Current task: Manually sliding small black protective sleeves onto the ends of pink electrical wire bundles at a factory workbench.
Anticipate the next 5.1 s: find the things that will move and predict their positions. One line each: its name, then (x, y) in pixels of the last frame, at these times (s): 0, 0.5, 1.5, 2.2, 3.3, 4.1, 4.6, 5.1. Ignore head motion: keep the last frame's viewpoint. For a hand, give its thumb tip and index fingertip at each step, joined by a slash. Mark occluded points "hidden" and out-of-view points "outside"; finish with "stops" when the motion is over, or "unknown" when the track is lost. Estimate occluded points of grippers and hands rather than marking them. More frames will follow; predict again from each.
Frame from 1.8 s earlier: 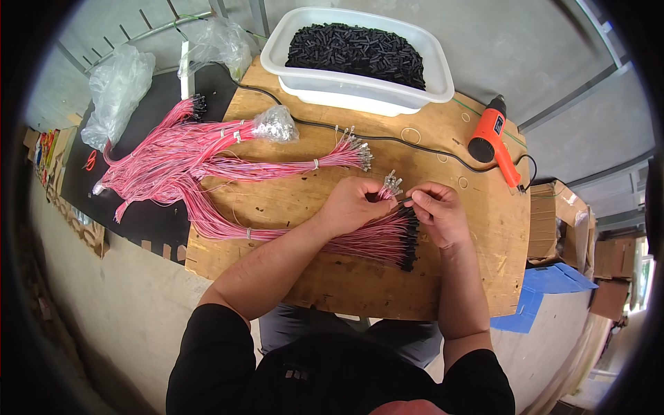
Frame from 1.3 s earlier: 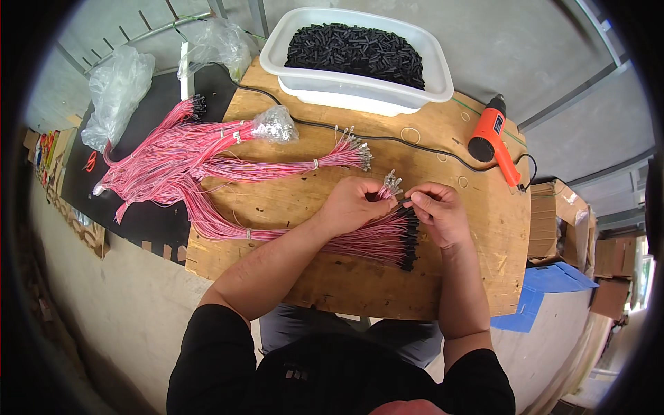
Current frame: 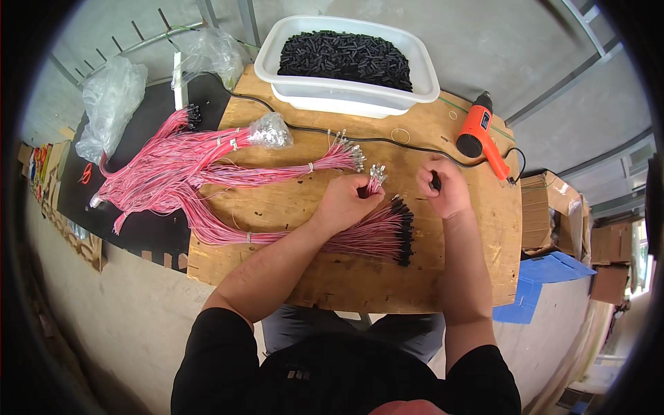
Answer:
left hand: (380, 195)/(376, 192) (380, 195)/(377, 191) (382, 197)/(381, 195) (382, 197)/(382, 196) (384, 196)/(380, 203) stops
right hand: (428, 162)/(426, 169) (403, 195)/(404, 189) (437, 234)/(438, 227) (457, 190)/(458, 189) (400, 193)/(403, 185) (402, 192)/(400, 183) (402, 189)/(399, 188) (401, 193)/(399, 189)

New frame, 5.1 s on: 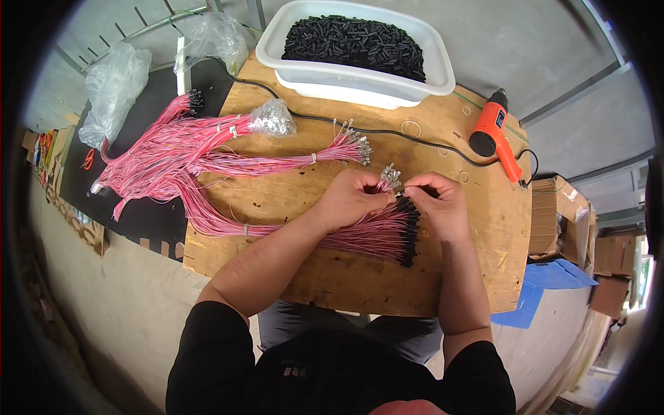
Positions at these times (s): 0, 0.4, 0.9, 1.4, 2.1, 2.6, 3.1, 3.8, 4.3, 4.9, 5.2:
right hand: (409, 190)/(407, 185) (410, 189)/(409, 182) (420, 183)/(413, 185) (415, 190)/(409, 189) (412, 190)/(406, 192) (420, 178)/(415, 177) (405, 190)/(401, 181) (406, 193)/(406, 187) (405, 193)/(406, 187) (443, 171)/(438, 161) (454, 167)/(444, 160)

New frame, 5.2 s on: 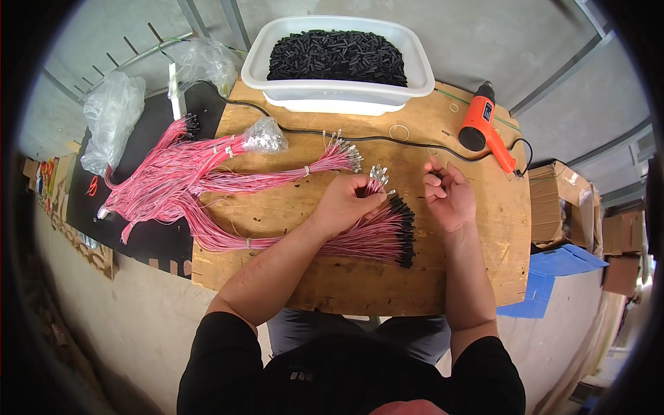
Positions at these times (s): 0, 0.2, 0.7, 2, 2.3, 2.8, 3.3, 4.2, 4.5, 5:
right hand: (448, 165)/(437, 159) (465, 164)/(461, 157) (444, 161)/(436, 161) (408, 190)/(408, 182) (405, 189)/(406, 181) (405, 190)/(405, 183) (406, 188)/(404, 182) (411, 185)/(407, 182) (413, 186)/(407, 186) (409, 191)/(403, 191)

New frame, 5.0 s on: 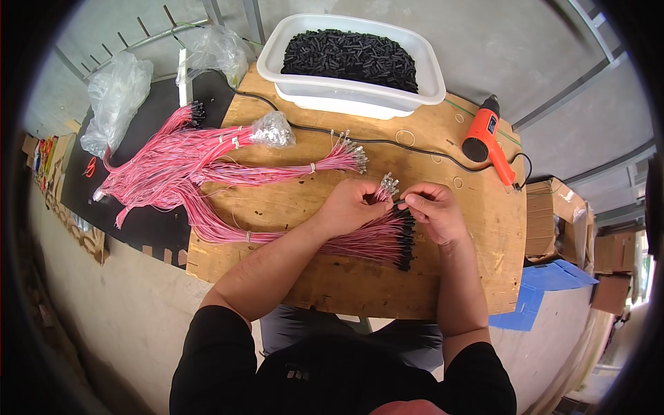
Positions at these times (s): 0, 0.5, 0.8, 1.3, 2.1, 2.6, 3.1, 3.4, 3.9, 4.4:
small black sleeve: hidden hidden hidden hidden hidden hidden (432, 175) (431, 176) (413, 185) (402, 193)
right hand: (410, 196)/(404, 195) (410, 196)/(404, 196) (410, 196)/(403, 196) (410, 193)/(406, 185) (406, 197)/(404, 193) (445, 172)/(441, 166) (438, 175)/(434, 166) (435, 174)/(433, 165) (421, 185)/(416, 179) (408, 196)/(408, 185)

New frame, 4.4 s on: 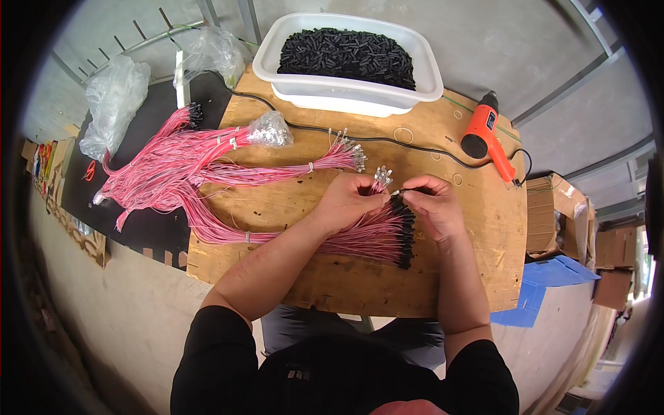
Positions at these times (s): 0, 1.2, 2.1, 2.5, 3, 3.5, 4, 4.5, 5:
right hand: (407, 194)/(407, 183) (406, 194)/(403, 187) (414, 188)/(408, 188) (412, 191)/(405, 191) (410, 192)/(403, 193) (408, 191)/(405, 186) (400, 196)/(398, 186) (400, 198)/(399, 195) (400, 201)/(399, 198)

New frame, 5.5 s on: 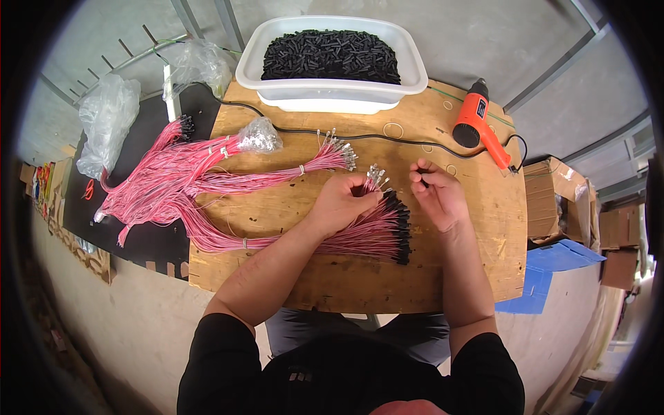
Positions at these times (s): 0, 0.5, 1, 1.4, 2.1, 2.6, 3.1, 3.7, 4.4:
small black sleeve: (422, 170) (419, 171) (400, 183) (392, 185) (393, 187) (393, 188) (396, 187) (394, 191) (392, 195)
right hand: (424, 167)/(419, 164) (424, 166)/(419, 160) (405, 181)/(401, 175) (398, 186)/(397, 179) (399, 185)/(396, 180) (398, 186)/(395, 183) (406, 178)/(400, 178) (403, 184)/(397, 185) (401, 187)/(395, 188)

